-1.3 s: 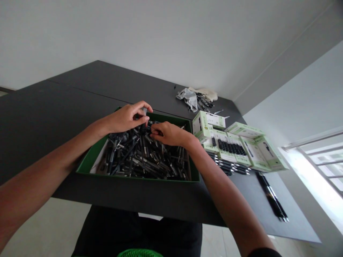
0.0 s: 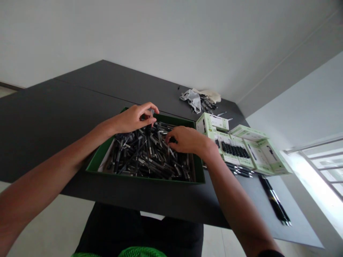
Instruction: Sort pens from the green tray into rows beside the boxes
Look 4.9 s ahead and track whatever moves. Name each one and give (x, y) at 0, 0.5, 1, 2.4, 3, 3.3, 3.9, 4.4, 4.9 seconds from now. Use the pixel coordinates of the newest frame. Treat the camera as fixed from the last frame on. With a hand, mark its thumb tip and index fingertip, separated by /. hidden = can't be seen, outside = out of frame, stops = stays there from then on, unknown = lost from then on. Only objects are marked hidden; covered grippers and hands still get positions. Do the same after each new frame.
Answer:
small bunch of black and clear pens: (152, 117) (146, 108) (145, 111) (146, 112) (149, 121) (149, 122) (147, 120) (146, 110) (164, 110)
clear pen with black grip: hidden hidden hidden (133, 152) (156, 108) (154, 108) (157, 111) hidden hidden
left hand: (157, 121)/(157, 115) (152, 112)/(153, 107) (152, 115)/(154, 110) (155, 114)/(153, 108) (157, 123)/(156, 120) (156, 122)/(156, 119) (156, 117)/(155, 116) (155, 114)/(147, 111) (150, 103)/(155, 108)
right hand: (171, 143)/(166, 144) (133, 169)/(134, 159) (151, 160)/(156, 161) (134, 153)/(132, 154) (159, 107)/(152, 104) (156, 105)/(153, 108) (160, 106)/(156, 104) (144, 122)/(149, 117) (165, 118)/(162, 115)

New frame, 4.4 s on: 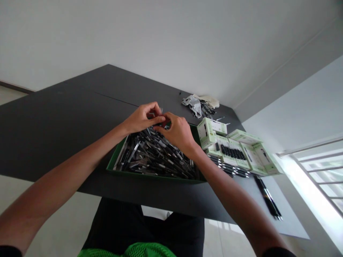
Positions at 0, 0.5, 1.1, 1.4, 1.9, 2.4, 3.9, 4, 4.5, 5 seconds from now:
small bunch of black and clear pens: (161, 116) (174, 116) (252, 150) (249, 156) (246, 157) hidden (244, 157) stops
left hand: (168, 120)/(159, 117) (164, 110)/(165, 114) (164, 108)/(166, 110) (164, 108)/(167, 111) (163, 107)/(167, 112) (165, 120)/(165, 122) (161, 119)/(152, 128) stops
right hand: (155, 127)/(160, 122) (174, 123)/(171, 120) (253, 150)/(253, 152) (249, 153)/(249, 154) (249, 154)/(248, 156) (202, 139)/(197, 140) (145, 154)/(150, 152) (146, 153)/(152, 152) (164, 142)/(164, 137) (168, 154)/(171, 150)

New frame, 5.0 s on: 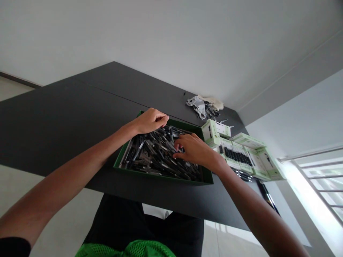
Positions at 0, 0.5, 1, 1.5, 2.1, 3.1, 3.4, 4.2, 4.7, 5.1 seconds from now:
clear pen with black grip: hidden hidden hidden hidden hidden hidden (180, 140) (190, 125) (188, 133) hidden
left hand: (169, 120)/(160, 129) (169, 120)/(160, 129) (169, 120)/(161, 129) (169, 120)/(160, 129) (165, 107)/(163, 117) (170, 120)/(166, 127) (170, 120)/(166, 127) (171, 121)/(166, 128) stops
right hand: (173, 155)/(176, 151) (180, 148)/(179, 143) (178, 152)/(175, 149) (154, 158)/(159, 155) (167, 135)/(164, 130) (185, 136)/(178, 133) (185, 139)/(178, 137) (186, 126)/(181, 125) (191, 131)/(185, 133) (185, 145)/(184, 146)

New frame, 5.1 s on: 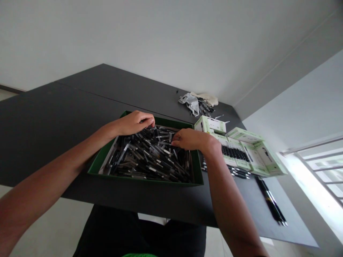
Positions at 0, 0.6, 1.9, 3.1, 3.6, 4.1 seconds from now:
left hand: (155, 121)/(151, 129) (156, 121)/(151, 129) (155, 122)/(151, 129) (155, 123)/(151, 130) (148, 123)/(151, 127) (149, 123)/(151, 127)
right hand: (173, 144)/(174, 145) (159, 148)/(151, 153) (170, 153)/(168, 152) (168, 142)/(165, 133) (149, 169)/(153, 154) (164, 152)/(160, 148)

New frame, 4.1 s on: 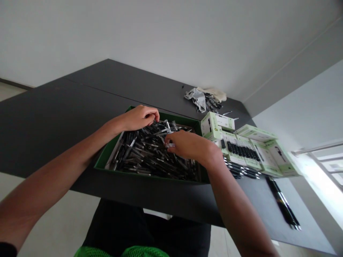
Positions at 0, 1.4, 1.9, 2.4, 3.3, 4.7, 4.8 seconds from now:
clear pen with black grip: hidden hidden hidden hidden (172, 130) (152, 117) (153, 117)
left hand: (154, 119)/(156, 123) (156, 117)/(158, 119) (157, 119)/(158, 121) (156, 119)/(158, 121) (161, 120)/(169, 119) (157, 103)/(157, 111) (157, 104)/(157, 111)
right hand: (169, 148)/(165, 145) (181, 138)/(178, 138) (189, 152)/(187, 152) unknown

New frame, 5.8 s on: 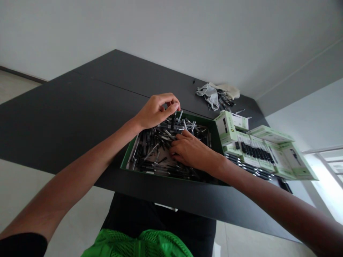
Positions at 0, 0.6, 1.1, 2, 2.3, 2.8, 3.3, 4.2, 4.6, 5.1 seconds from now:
right hand: (173, 154)/(174, 157) (168, 145)/(168, 148) (160, 143)/(152, 141) (158, 149)/(151, 146) (163, 153)/(164, 151) (171, 148)/(173, 148) (177, 144)/(176, 142) (184, 149)/(185, 150) (178, 154)/(182, 149) (184, 144)/(184, 146)

